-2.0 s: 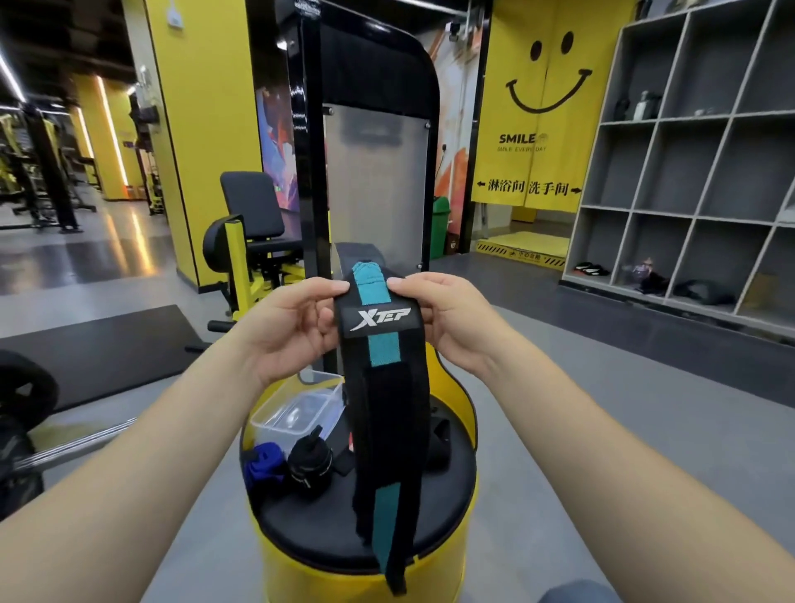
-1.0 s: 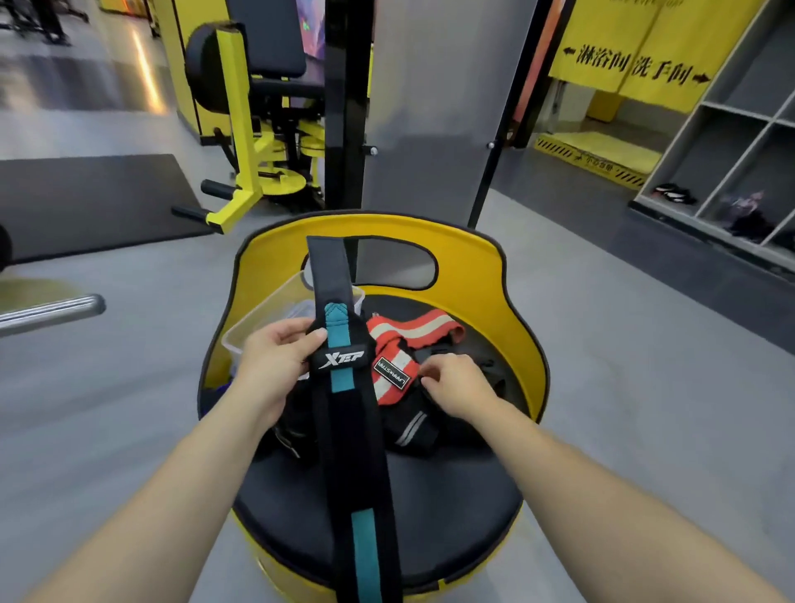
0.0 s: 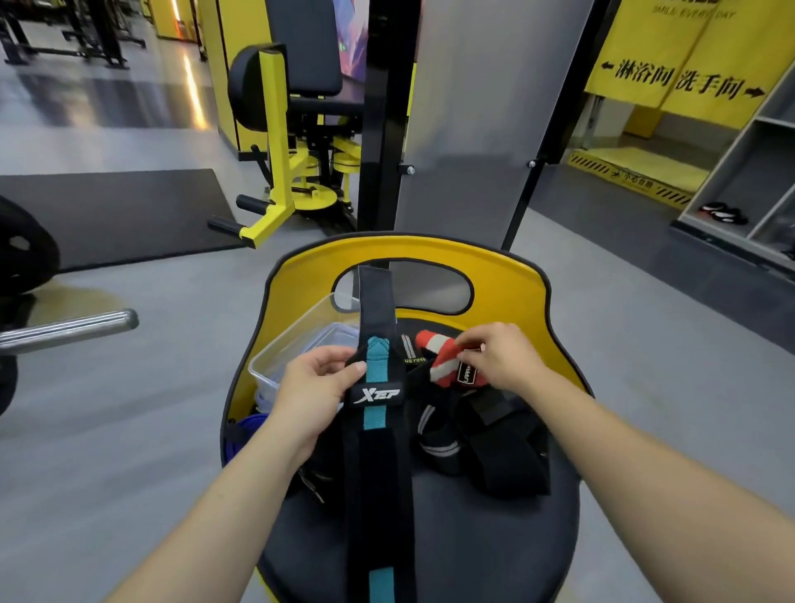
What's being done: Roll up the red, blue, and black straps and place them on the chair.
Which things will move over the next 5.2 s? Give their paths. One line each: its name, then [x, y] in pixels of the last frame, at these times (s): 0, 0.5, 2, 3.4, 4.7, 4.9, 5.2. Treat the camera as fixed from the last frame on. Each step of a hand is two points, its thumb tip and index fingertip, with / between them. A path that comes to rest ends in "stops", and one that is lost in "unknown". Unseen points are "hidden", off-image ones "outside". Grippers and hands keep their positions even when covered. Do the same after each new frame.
black wrist strap with teal stripe: [378, 479] [374, 473] [391, 495] [384, 498] hidden hidden hidden
red wrist strap with white stripe: [450, 361] hidden [519, 389] [531, 394] hidden hidden hidden
left hand: [362, 365]/[360, 352] [353, 359]/[378, 359] [419, 366]/[425, 388] [418, 373]/[415, 371] unknown
right hand: [458, 352]/[451, 345] [489, 331]/[481, 326] [440, 387]/[444, 368] [514, 332]/[514, 331] unknown

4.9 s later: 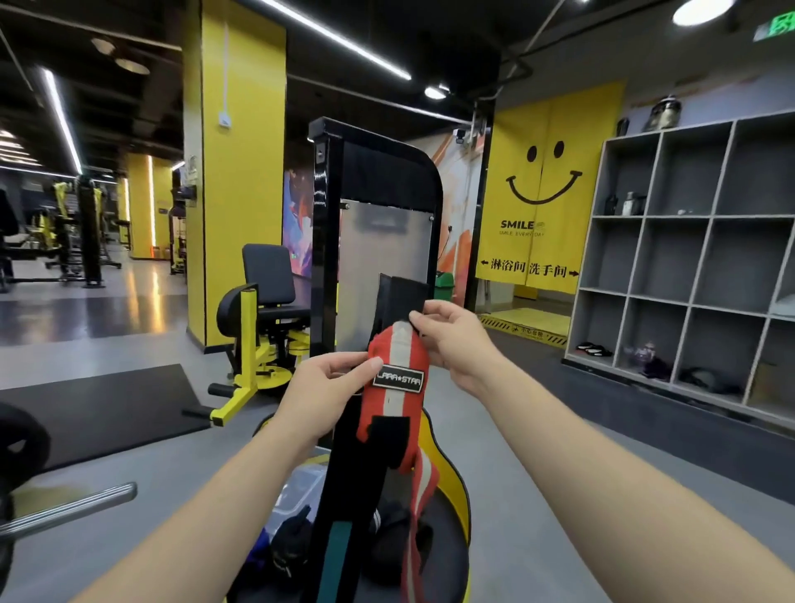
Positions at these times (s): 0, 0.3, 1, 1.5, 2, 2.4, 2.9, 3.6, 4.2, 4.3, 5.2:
black wrist strap with teal stripe: [348, 491] [350, 509] [335, 475] [340, 484] [323, 504] [390, 508] [373, 481] [352, 446] [346, 487] stops
red wrist strap with white stripe: [400, 429] [389, 452] [374, 437] [368, 440] [359, 446] [368, 425] [371, 434] [402, 430] [382, 424] stops
left hand: [378, 358]/[382, 355] [361, 364]/[359, 361] [332, 323]/[331, 318] [349, 322]/[345, 318] [343, 328]/[345, 322] [362, 328]/[364, 320] [363, 316]/[363, 310] [352, 320]/[354, 308] [363, 317]/[372, 311] [361, 317]/[372, 311] [360, 323]/[363, 315]
right hand: [410, 314]/[416, 307] [406, 331]/[408, 322] [407, 451]/[392, 442] [394, 390]/[359, 406] [375, 434]/[373, 434] [395, 325]/[398, 329] [405, 318]/[403, 321] [418, 319]/[419, 314] [402, 314]/[397, 309] [404, 313]/[401, 308] [404, 313]/[407, 311]

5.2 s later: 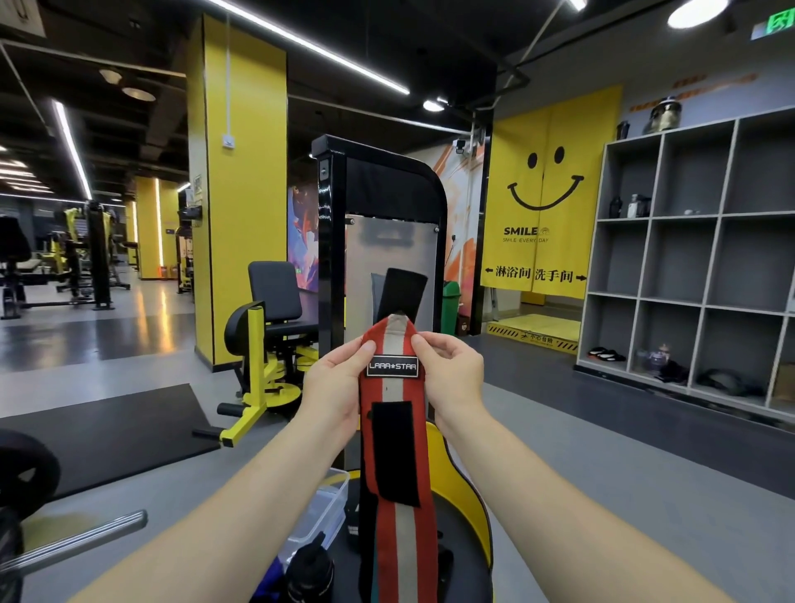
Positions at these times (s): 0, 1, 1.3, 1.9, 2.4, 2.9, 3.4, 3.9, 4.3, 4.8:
black wrist strap with teal stripe: [368, 522] [395, 457] [394, 461] [405, 512] [395, 558] [379, 547] [366, 537] [362, 587] outside outside
red wrist strap with white stripe: [397, 454] [362, 533] [349, 532] outside outside [356, 600] [376, 583] [376, 562] [376, 579] [378, 580]
left hand: [373, 345]/[375, 336] [369, 338]/[378, 331] [379, 339]/[385, 334] [376, 358]/[381, 356] [374, 421]/[372, 416] [362, 470]/[360, 469] [351, 470]/[349, 466] [344, 550]/[354, 549] outside outside
right hand: [418, 332]/[420, 331] [420, 334]/[414, 320] [428, 332]/[421, 322] [436, 351]/[429, 343] [420, 414]/[419, 411] [393, 469]/[394, 467] [386, 471]/[389, 458] [402, 545]/[395, 535] outside outside

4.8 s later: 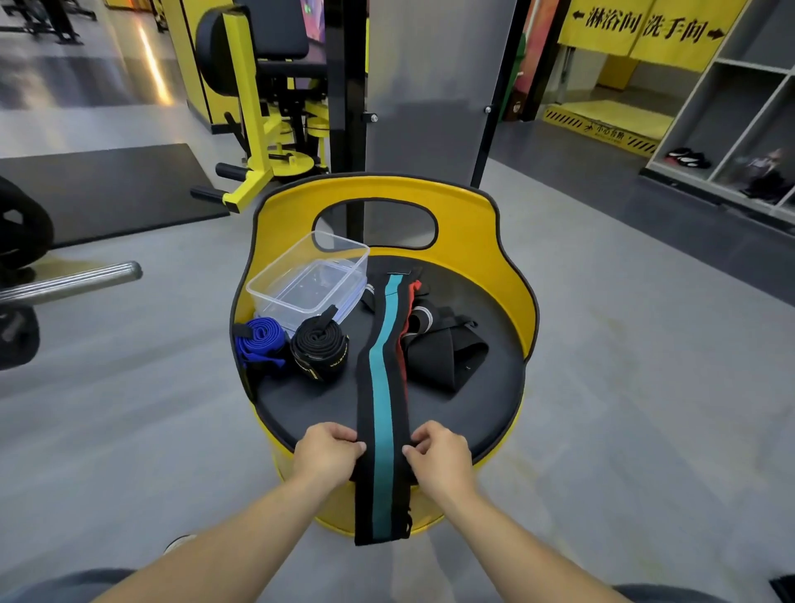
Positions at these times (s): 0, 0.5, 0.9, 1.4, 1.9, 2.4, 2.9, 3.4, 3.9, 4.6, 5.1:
black wrist strap with teal stripe: [381, 398] [383, 396] [392, 386] [383, 396] [385, 391] [383, 388] [381, 386] [379, 382] [379, 380] stops
red wrist strap with white stripe: [401, 361] [395, 352] [396, 346] [401, 367] [400, 364] [399, 364] [398, 362] [397, 359] [397, 356] [391, 462] [391, 454]
left hand: [363, 442]/[358, 436] [363, 419]/[364, 409] [397, 428]/[390, 429] [379, 472]/[385, 465] [381, 470]/[388, 472] [387, 481]/[395, 465] [385, 469]/[392, 463] [394, 453]/[393, 460] [385, 464]/[386, 451] [378, 445]/[380, 440] [376, 426]/[375, 437]
right hand: [406, 442]/[412, 433] [400, 456]/[401, 450] [416, 445]/[413, 439] [402, 539]/[403, 478] [408, 471]/[418, 463] [423, 452]/[419, 446] [407, 468]/[413, 452] [406, 470]/[403, 457] [399, 460]/[401, 452] [413, 457]/[409, 450] [405, 456]/[402, 440]

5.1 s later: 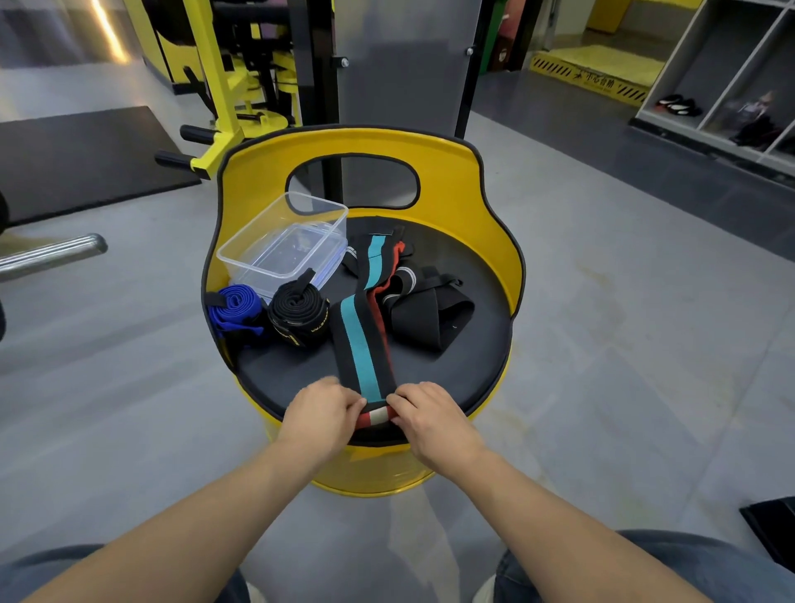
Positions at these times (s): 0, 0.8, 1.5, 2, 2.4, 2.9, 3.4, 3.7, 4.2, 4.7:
black wrist strap with teal stripe: [359, 338] [356, 328] [355, 316] [368, 316] stops
red wrist strap with white stripe: [378, 415] [374, 390] [369, 368] [374, 374] [377, 370] [379, 367] [375, 374] [375, 374] [376, 365] [369, 371]
left hand: [361, 389]/[361, 400] [356, 385]/[355, 369] [354, 370]/[343, 358] [353, 374]/[343, 359] [353, 372]/[346, 361] [359, 359]/[355, 354] [350, 385]/[349, 364] [354, 371]/[351, 349] [358, 358]/[348, 344] [352, 363]/[343, 353]
right hand: [392, 417]/[388, 401] [390, 381]/[392, 372] [388, 369]/[393, 341] [395, 376]/[399, 355] [399, 368]/[400, 353] [396, 356]/[399, 347] [393, 379]/[397, 362] [395, 368]/[400, 362] [394, 354]/[400, 354] [384, 370]/[391, 357]

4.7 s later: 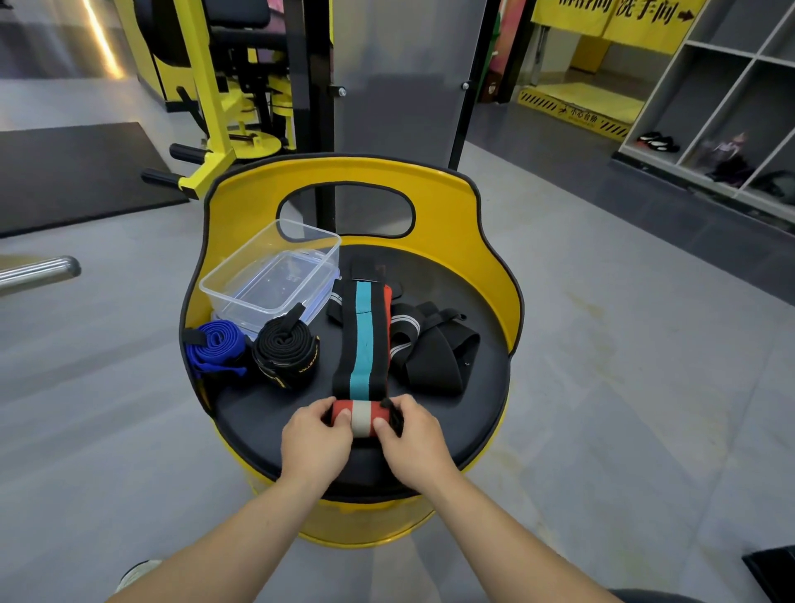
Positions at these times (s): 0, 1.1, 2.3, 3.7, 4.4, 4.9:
red wrist strap with white stripe: [360, 416] [365, 407] [366, 410] [368, 389] [368, 401] [366, 406]
left hand: [342, 408]/[332, 396] [347, 389]/[345, 384] [350, 400]/[339, 384] [350, 393]/[341, 374] [347, 392]/[338, 380] [352, 417]/[346, 392]
right hand: [377, 416]/[384, 400] [380, 396]/[399, 358] [382, 401]/[392, 382] [383, 387]/[396, 366] [387, 393]/[394, 376] [381, 423]/[386, 385]

